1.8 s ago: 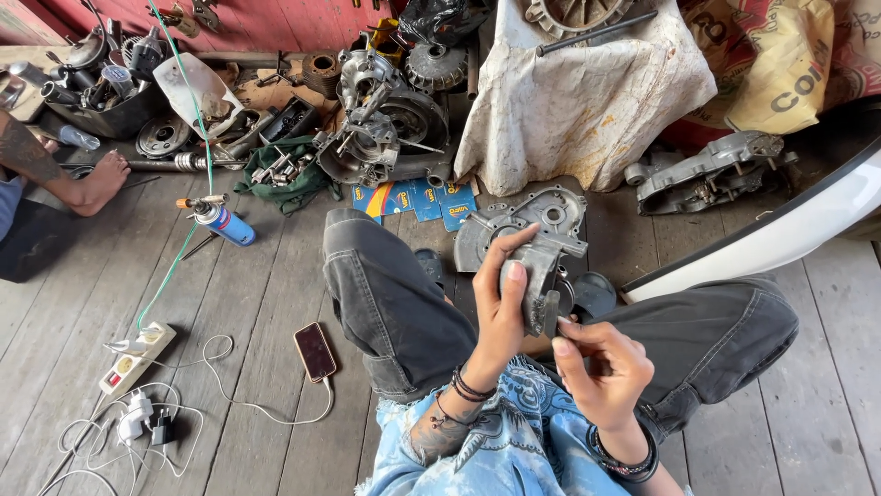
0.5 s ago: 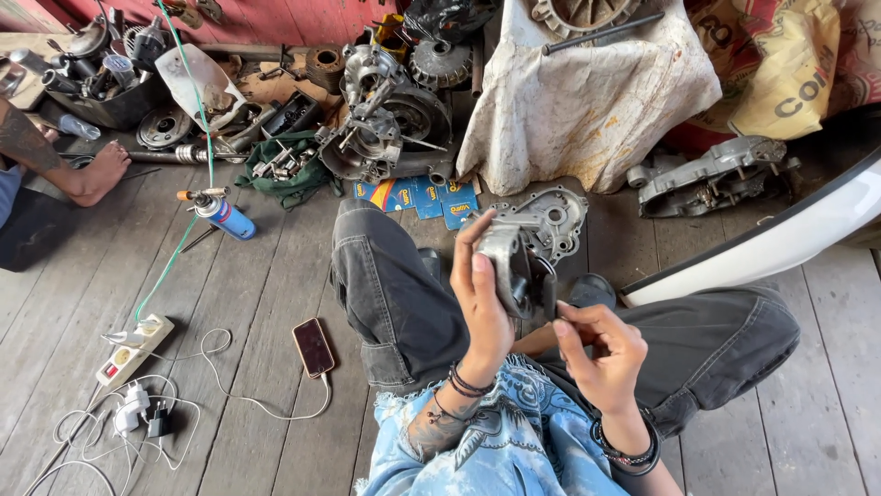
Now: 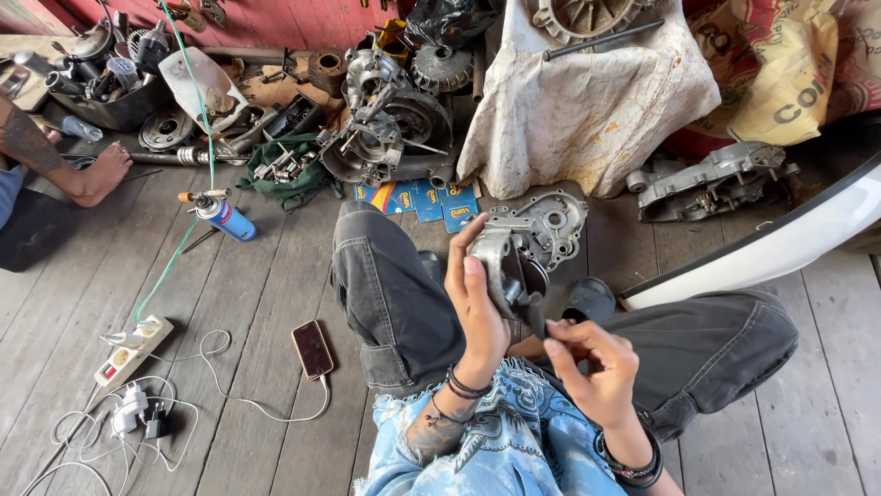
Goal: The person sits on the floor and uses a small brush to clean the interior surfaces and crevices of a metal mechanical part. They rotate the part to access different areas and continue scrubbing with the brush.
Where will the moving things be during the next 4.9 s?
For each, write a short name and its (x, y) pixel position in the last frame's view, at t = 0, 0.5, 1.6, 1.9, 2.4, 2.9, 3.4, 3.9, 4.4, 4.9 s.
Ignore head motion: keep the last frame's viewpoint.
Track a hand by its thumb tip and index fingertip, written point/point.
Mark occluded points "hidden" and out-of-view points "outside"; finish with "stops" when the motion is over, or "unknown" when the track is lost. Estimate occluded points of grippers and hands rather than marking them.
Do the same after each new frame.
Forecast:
grey metal engine housing: (504, 278) (511, 279) (523, 282) stops
blue-handled scrubbing tool: (540, 321) (547, 309) (549, 319) (543, 325) (546, 322) (554, 311) (553, 304) (549, 314) (554, 304) (540, 305)
left hand: (468, 256)/(486, 221) (482, 257)/(498, 222) (494, 257)/(512, 221) (488, 255)/(507, 222) (495, 253)/(515, 223) (500, 254)/(519, 226) (498, 251)/(510, 219) (499, 252)/(517, 224) (503, 251)/(522, 223) (513, 260)/(532, 234)
right hand: (548, 343)/(549, 338) (554, 330)/(554, 323) (560, 341)/(562, 334) (555, 344)/(555, 338) (558, 343)/(558, 336) (564, 332)/(563, 335) (560, 327)/(563, 327) (559, 337)/(559, 330) (562, 326)/(563, 324) (551, 329)/(552, 320)

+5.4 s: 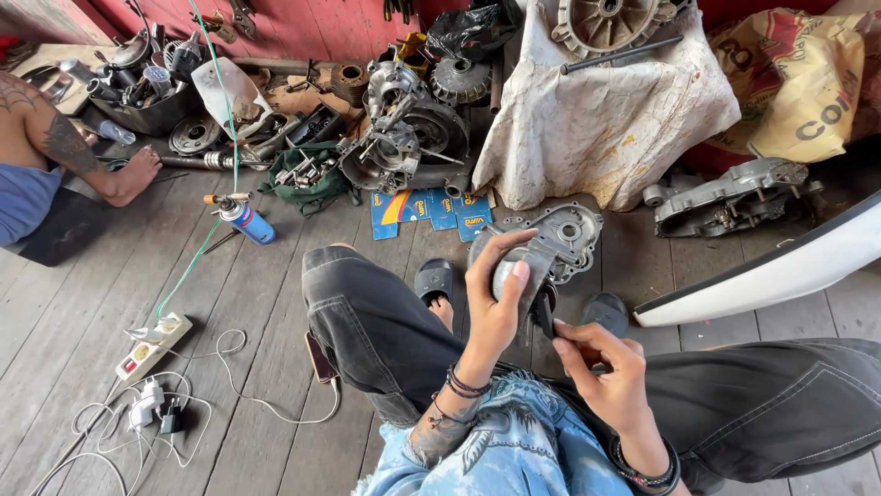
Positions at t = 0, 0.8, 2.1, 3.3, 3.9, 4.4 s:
grey metal engine housing: (529, 281) (541, 275) (561, 284) stops
blue-handled scrubbing tool: (545, 320) (618, 258) (662, 189) (653, 247) (667, 248) (652, 244)
left hand: (523, 261)/(535, 236) (542, 258)/(552, 230) (592, 291)/(565, 230) (590, 279)/(552, 230) (600, 285)/(561, 234) (593, 279)/(556, 229)
right hand: (560, 343)/(557, 335) (638, 272)/(634, 246) (601, 189)/(629, 216) (597, 240)/(629, 253) (598, 243)/(640, 261) (612, 244)/(628, 249)

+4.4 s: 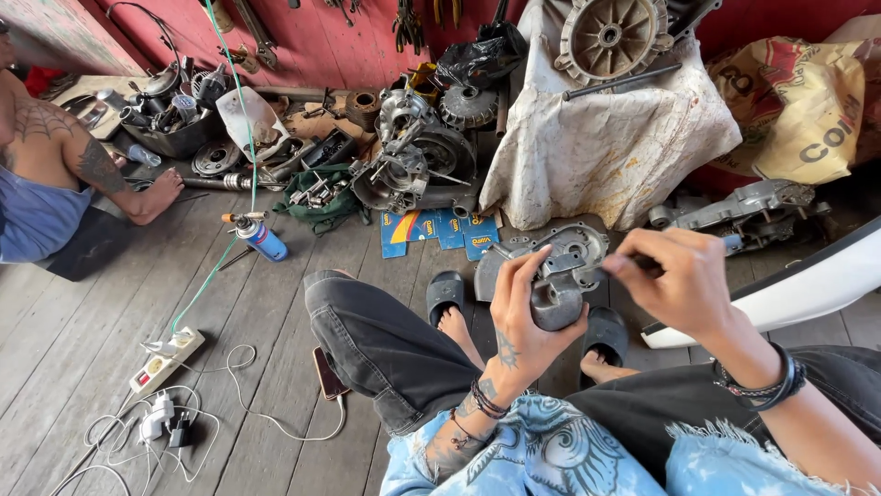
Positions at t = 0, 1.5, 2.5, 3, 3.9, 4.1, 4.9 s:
grey metal engine housing: (557, 299) (572, 327) (554, 334) (554, 324) (553, 329) (549, 328) (538, 304)
blue-handled scrubbing tool: (641, 263) (643, 242) (618, 244) (625, 255) (641, 242) (633, 263) (627, 243)
left hand: (584, 297)/(547, 248) (594, 349)/(582, 287) (570, 350)/(564, 294) (571, 339)/(563, 286) (567, 345)/(565, 293) (566, 344)/(563, 290) (573, 306)/(526, 262)
right hand: (603, 263)/(620, 269) (610, 294)/(631, 261) (585, 308)/(605, 268) (606, 326)/(617, 279) (618, 320)/(633, 269) (617, 344)/(620, 295) (576, 288)/(601, 256)

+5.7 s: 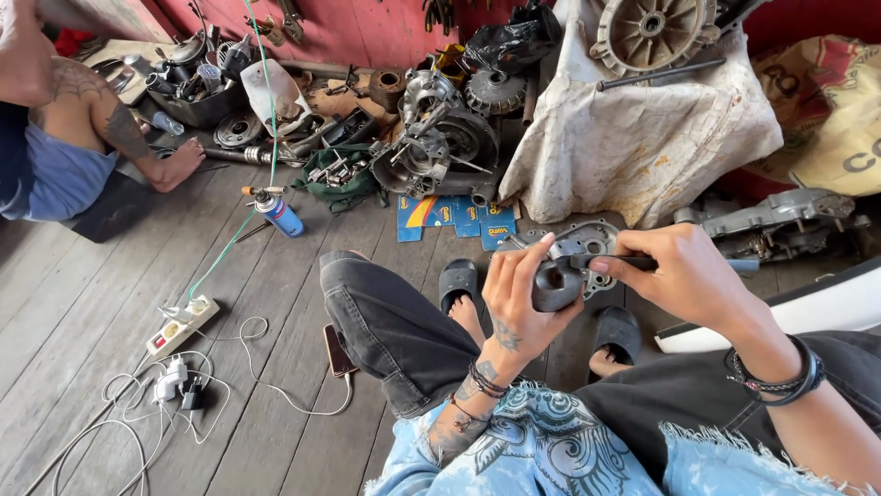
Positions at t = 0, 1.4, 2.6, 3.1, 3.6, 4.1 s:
grey metal engine housing: (556, 282) (556, 270) (604, 338) (579, 281) (578, 300) (574, 291)
blue-handled scrubbing tool: (643, 262) hidden hidden (667, 268) (662, 284) (688, 282)
left hand: (583, 281)/(546, 240) (510, 244)/(546, 237) (575, 368)/(594, 315) (566, 293)/(574, 249) (559, 303)/(571, 250) (560, 292)/(563, 253)
right hand: (594, 268)/(633, 275) (550, 324)/(570, 238) (623, 373)/(585, 300) (628, 261)/(628, 255) (625, 275)/(631, 276) (650, 295)/(664, 271)

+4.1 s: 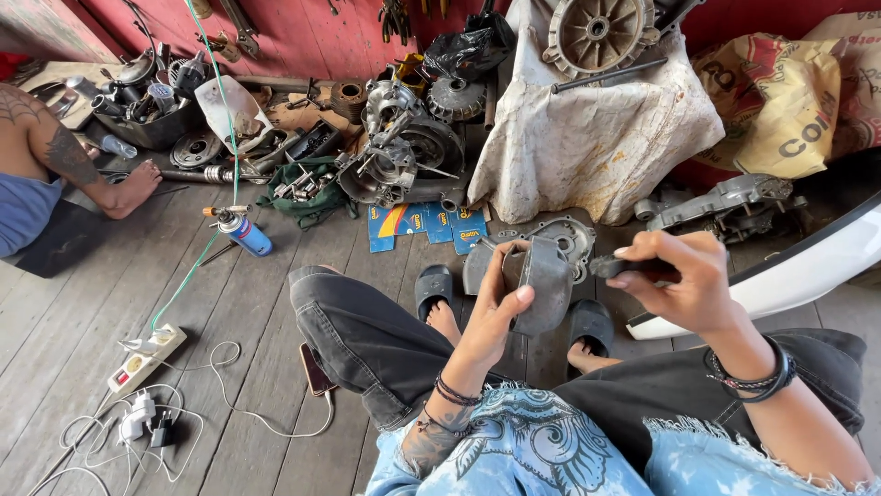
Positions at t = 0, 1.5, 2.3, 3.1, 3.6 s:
grey metal engine housing: (542, 285) (535, 271) (535, 274) (534, 281) (522, 279)
blue-handled scrubbing tool: (647, 267) (608, 291) (609, 296) (603, 293) (604, 284)
left hand: (529, 287)/(529, 249) (530, 272)/(515, 243) (514, 263)/(520, 244) (507, 261)/(523, 249) (505, 272)/(514, 255)
right hand: (613, 283)/(624, 258) (561, 308)/(577, 296) (557, 307)/(574, 299) (556, 299)/(574, 293) (562, 288)/(579, 280)

